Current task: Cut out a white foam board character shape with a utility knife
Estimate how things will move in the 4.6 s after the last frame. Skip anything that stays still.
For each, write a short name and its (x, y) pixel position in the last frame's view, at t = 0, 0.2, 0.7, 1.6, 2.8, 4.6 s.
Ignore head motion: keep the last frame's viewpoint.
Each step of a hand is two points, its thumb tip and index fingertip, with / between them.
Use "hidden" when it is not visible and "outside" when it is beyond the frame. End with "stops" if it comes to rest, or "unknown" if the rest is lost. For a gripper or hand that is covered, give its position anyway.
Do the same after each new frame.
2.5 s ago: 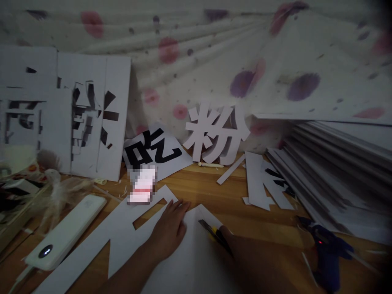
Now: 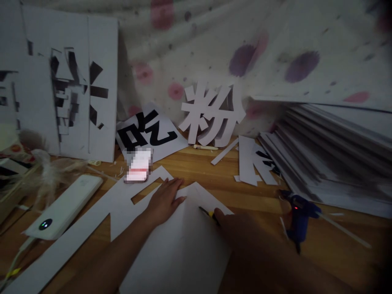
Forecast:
yellow and black utility knife: (211, 216) (220, 224) (231, 232) (207, 209) (220, 224) (236, 218)
right hand: (228, 230)/(220, 221) (242, 242)/(223, 225) (242, 244)/(235, 237) (209, 215)/(211, 213) (237, 237)/(224, 227) (242, 226)/(234, 217)

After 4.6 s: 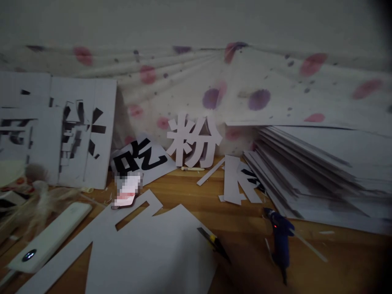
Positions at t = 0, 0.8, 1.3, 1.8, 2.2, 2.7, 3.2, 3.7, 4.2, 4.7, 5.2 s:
yellow and black utility knife: (214, 241) (224, 231) (234, 222) (235, 219) (228, 220) (230, 217) (232, 219) (233, 224) (231, 224) (223, 240) (217, 243)
white foam board shape with rectangular slot: (147, 249) (152, 253) (163, 264) (171, 247) (167, 245) (174, 253) (176, 256) (178, 251) (169, 254) stops
right hand: (219, 250)/(213, 240) (229, 238)/(226, 236) (233, 228)/(229, 225) (231, 223)/(230, 222) (230, 223)/(228, 216) (226, 250)/(211, 226) (229, 250)/(214, 228) (220, 241)/(214, 220) (231, 231)/(232, 221) (227, 248)/(221, 239) (226, 250)/(218, 245)

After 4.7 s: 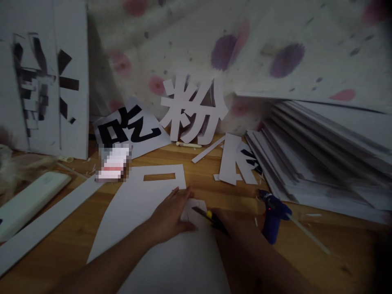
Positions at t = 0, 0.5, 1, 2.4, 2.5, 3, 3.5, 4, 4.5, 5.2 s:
yellow and black utility knife: (213, 218) (207, 220) (202, 220) (218, 195) (223, 196) (232, 209) stops
white foam board shape with rectangular slot: (153, 229) (153, 229) (153, 229) (152, 219) (150, 217) (151, 217) (150, 217) (149, 218) (149, 219) (144, 216)
notched white foam board offcut: hidden hidden hidden (208, 238) (208, 238) (207, 235) (208, 236) (208, 240) (206, 241) (196, 250)
left hand: (196, 230)/(195, 185) (194, 232)/(193, 183) (193, 230)/(195, 187) (197, 188)/(199, 175) (197, 187)/(198, 168) (194, 186)/(199, 165) (195, 186)/(199, 165) (190, 182)/(195, 161) (189, 178)/(193, 157) (184, 171)/(187, 149)
right hand: (216, 226)/(210, 217) (214, 227)/(207, 221) (220, 237)/(200, 215) (220, 198)/(217, 189) (219, 195)/(215, 186) (199, 212)/(190, 208) (200, 219)/(188, 204) (200, 229)/(188, 224) (198, 226)/(187, 226) (187, 227)/(171, 224)

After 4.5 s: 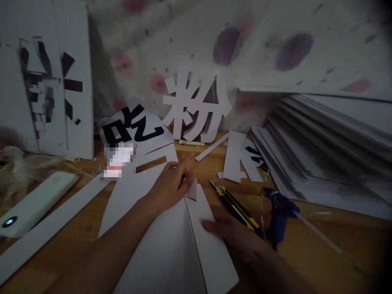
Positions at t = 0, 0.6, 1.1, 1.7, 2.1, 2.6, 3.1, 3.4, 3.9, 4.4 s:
yellow and black utility knife: (236, 207) (236, 207) (236, 207) (236, 207) (236, 207) (236, 207) (225, 198) (226, 196) (205, 204) (192, 203)
white foam board shape with rectangular slot: (154, 216) (150, 214) (147, 215) (147, 216) (152, 213) (198, 150) (174, 150) (175, 151) (184, 154) (181, 142)
notched white foam board offcut: (211, 238) (201, 245) (222, 223) (231, 167) stops
left hand: (192, 176)/(196, 155) (188, 169)/(190, 147) (182, 167)/(182, 151) (181, 166)/(184, 149) (189, 173)/(189, 147) (148, 171)/(152, 167) (155, 182)/(153, 173) (154, 183)/(153, 175) (162, 185)/(164, 178) (157, 181)/(163, 176)
right hand: (203, 223)/(192, 223) (192, 224)/(176, 222) (220, 208)/(217, 200) (201, 203)/(198, 211) unknown

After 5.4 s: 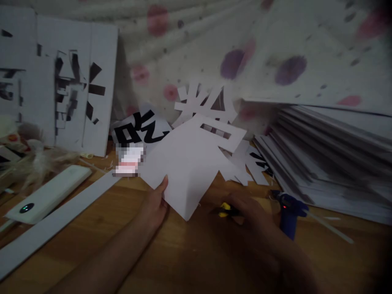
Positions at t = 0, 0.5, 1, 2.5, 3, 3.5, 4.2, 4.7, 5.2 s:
yellow and black utility knife: (227, 210) (226, 200) (233, 192) hidden hidden (220, 228) (215, 226) (220, 229) (221, 230)
white foam board shape with rectangular slot: (191, 161) (188, 173) (181, 200) stops
left hand: (170, 178)/(167, 173) (177, 186)/(165, 174) (161, 180)/(141, 156) (179, 195)/(181, 182) (180, 197)/(178, 181) stops
right hand: (230, 216)/(223, 211) (229, 209)/(224, 197) (236, 199)/(235, 187) unknown

